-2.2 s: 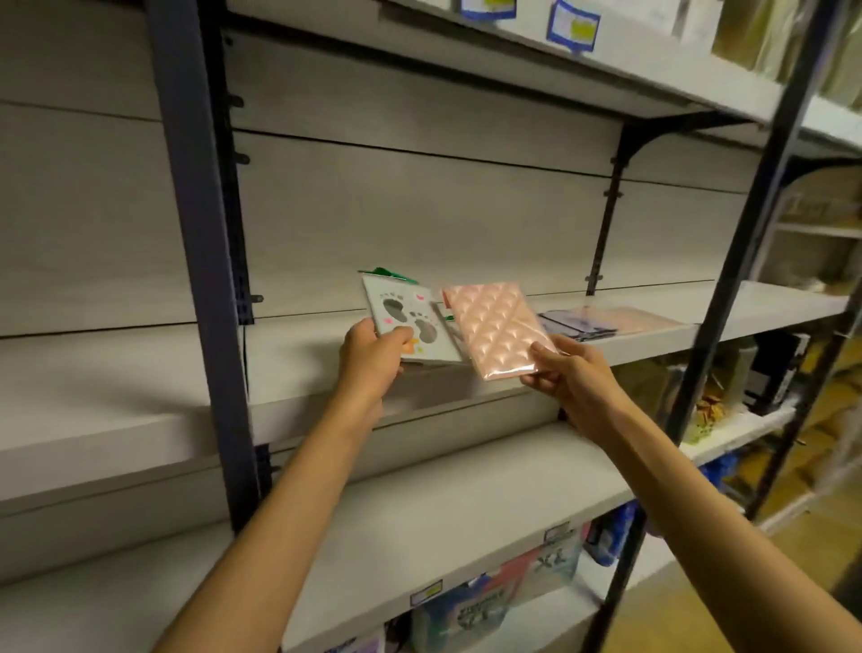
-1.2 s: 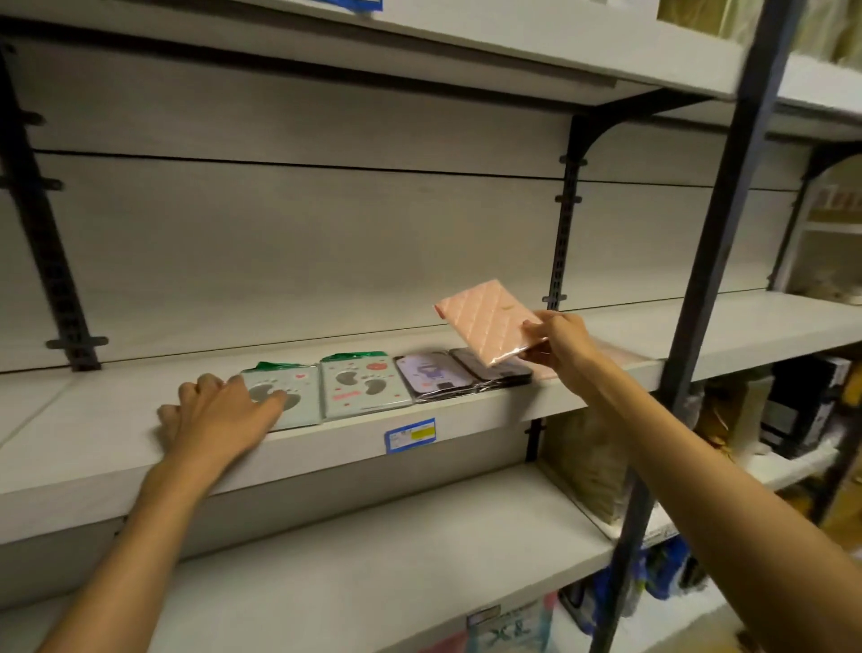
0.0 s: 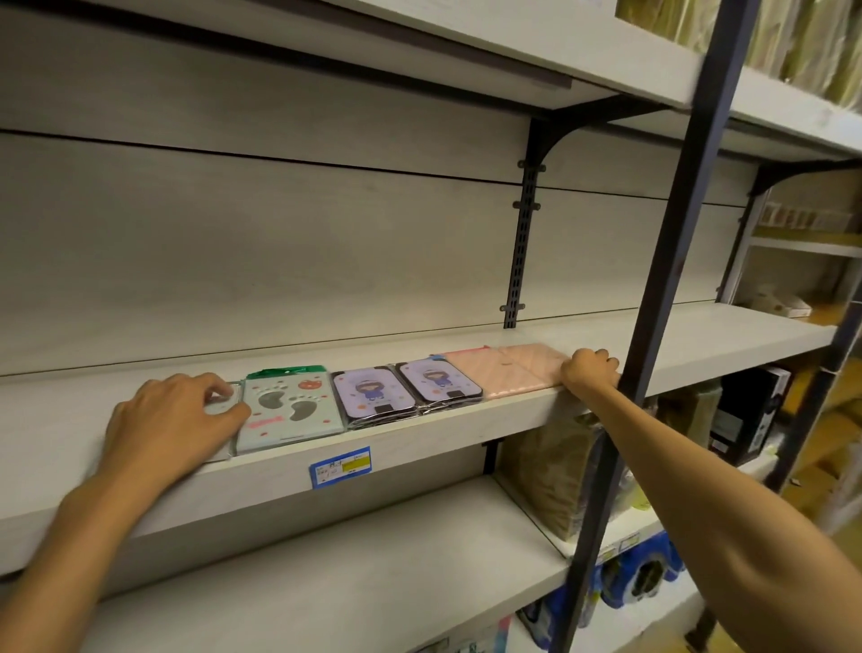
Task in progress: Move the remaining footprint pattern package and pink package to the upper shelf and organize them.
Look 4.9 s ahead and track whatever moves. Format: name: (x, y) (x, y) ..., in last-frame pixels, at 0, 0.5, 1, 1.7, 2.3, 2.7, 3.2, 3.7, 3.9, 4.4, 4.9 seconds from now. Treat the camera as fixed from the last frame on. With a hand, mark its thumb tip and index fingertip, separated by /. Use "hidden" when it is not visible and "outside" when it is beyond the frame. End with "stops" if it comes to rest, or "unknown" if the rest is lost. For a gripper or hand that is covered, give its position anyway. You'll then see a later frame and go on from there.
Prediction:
footprint package with orange bear: (215, 415) (196, 427) (188, 426) (157, 429) (120, 430) (126, 430) (119, 433) (118, 439) (119, 438) (120, 437) (76, 426)
left hand: (246, 402)/(231, 391) (201, 398)/(192, 379) (163, 461)/(169, 411) (114, 462)/(106, 411) (43, 497)/(50, 434) (45, 495)/(41, 429) (23, 461)/(48, 453) (21, 471)/(32, 449) (18, 463)/(27, 448) (10, 461)/(24, 462) (175, 403)/(184, 377)
right hand: (570, 361)/(577, 367) (484, 336)/(477, 319) (190, 405)/(216, 361) (147, 417)/(171, 376) (116, 469)/(138, 416) (123, 468)/(147, 411) (104, 456)/(145, 419) (119, 452)/(137, 426) (130, 446)/(138, 424) (134, 441)/(136, 423) (298, 389)/(284, 379)

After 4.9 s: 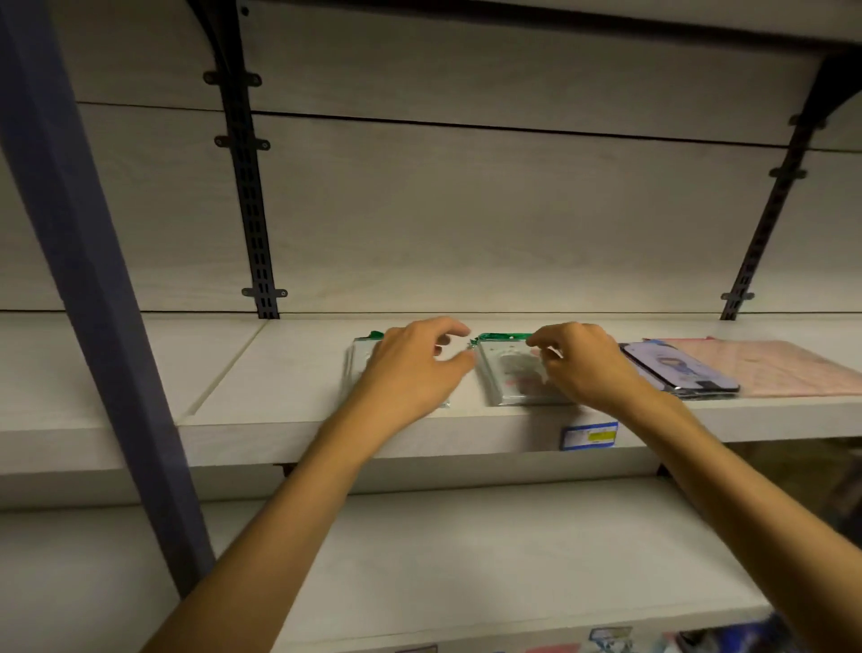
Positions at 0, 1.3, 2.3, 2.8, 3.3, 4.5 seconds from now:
footprint package with orange bear: (364, 364) (364, 364) (405, 377) (406, 375) stops
footprint package with pink lettering: (520, 370) (506, 368) (488, 372) (490, 371) (509, 367) (509, 367)
purple cartoon package stack: (607, 370) (607, 370) (607, 370) (607, 370) (607, 370) (624, 369)
left hand: (476, 351)/(473, 330) (504, 392)/(488, 366) (420, 353)/(412, 334) (417, 352)/(412, 341) (456, 323)/(433, 309) (634, 392)/(625, 360)
right hand: (548, 354)/(528, 343) (487, 348)/(492, 343) (473, 350)/(474, 339) (475, 352)/(472, 339) (505, 323)/(501, 309) (596, 356)/(575, 347)

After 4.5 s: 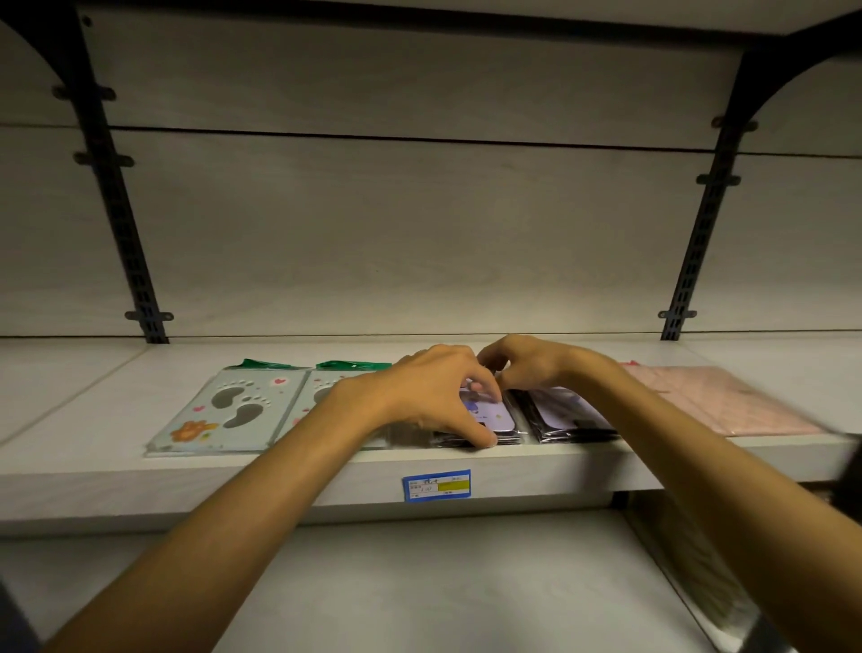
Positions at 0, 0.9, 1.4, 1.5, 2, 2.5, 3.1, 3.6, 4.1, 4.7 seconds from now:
purple cartoon package stack: (477, 408) (440, 412) (431, 409) (431, 409) (448, 405) stops
purple cartoon package stack: (563, 411) (563, 411) (563, 411) (563, 411) (563, 411) (577, 407) (544, 408) (530, 410) stops
left hand: (496, 432)/(502, 393) (478, 440)/(488, 398) (455, 440)/(464, 378) (458, 441)/(465, 379) (509, 396)/(498, 364) (583, 434)/(578, 392) (550, 432)/(546, 390) (530, 437)/(525, 393) (581, 367)/(562, 352) (660, 426)/(640, 384)
right hand: (484, 386)/(469, 375) (478, 380)/(458, 371) (458, 373)/(454, 373) (458, 373)/(454, 374) (531, 345)/(512, 343) (555, 368)/(559, 376) (547, 379)/(532, 379) (527, 382)/(519, 380) (646, 357)/(643, 354) (681, 372)/(700, 384)

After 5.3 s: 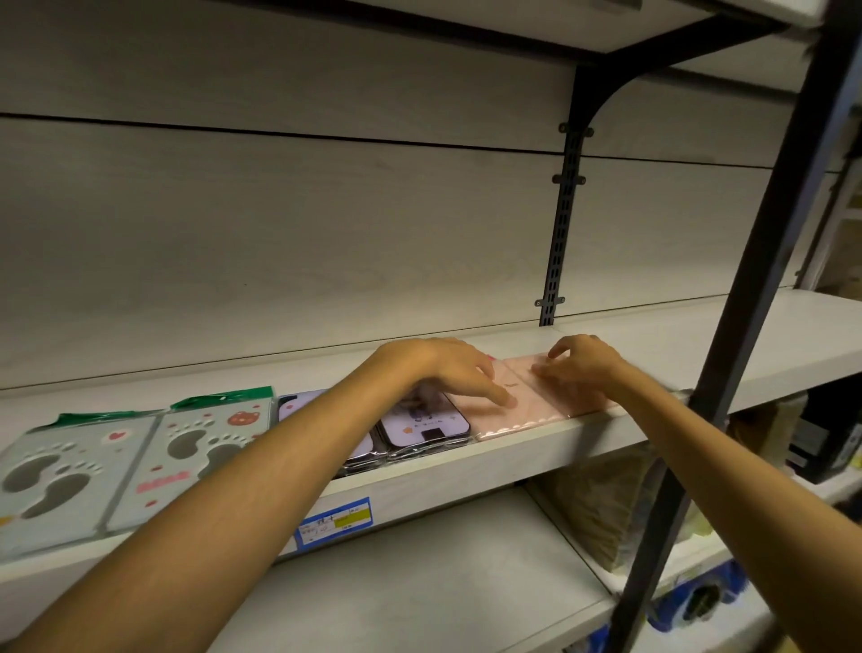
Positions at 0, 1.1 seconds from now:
right hand: (533, 365)/(549, 361) (515, 365)/(520, 352)

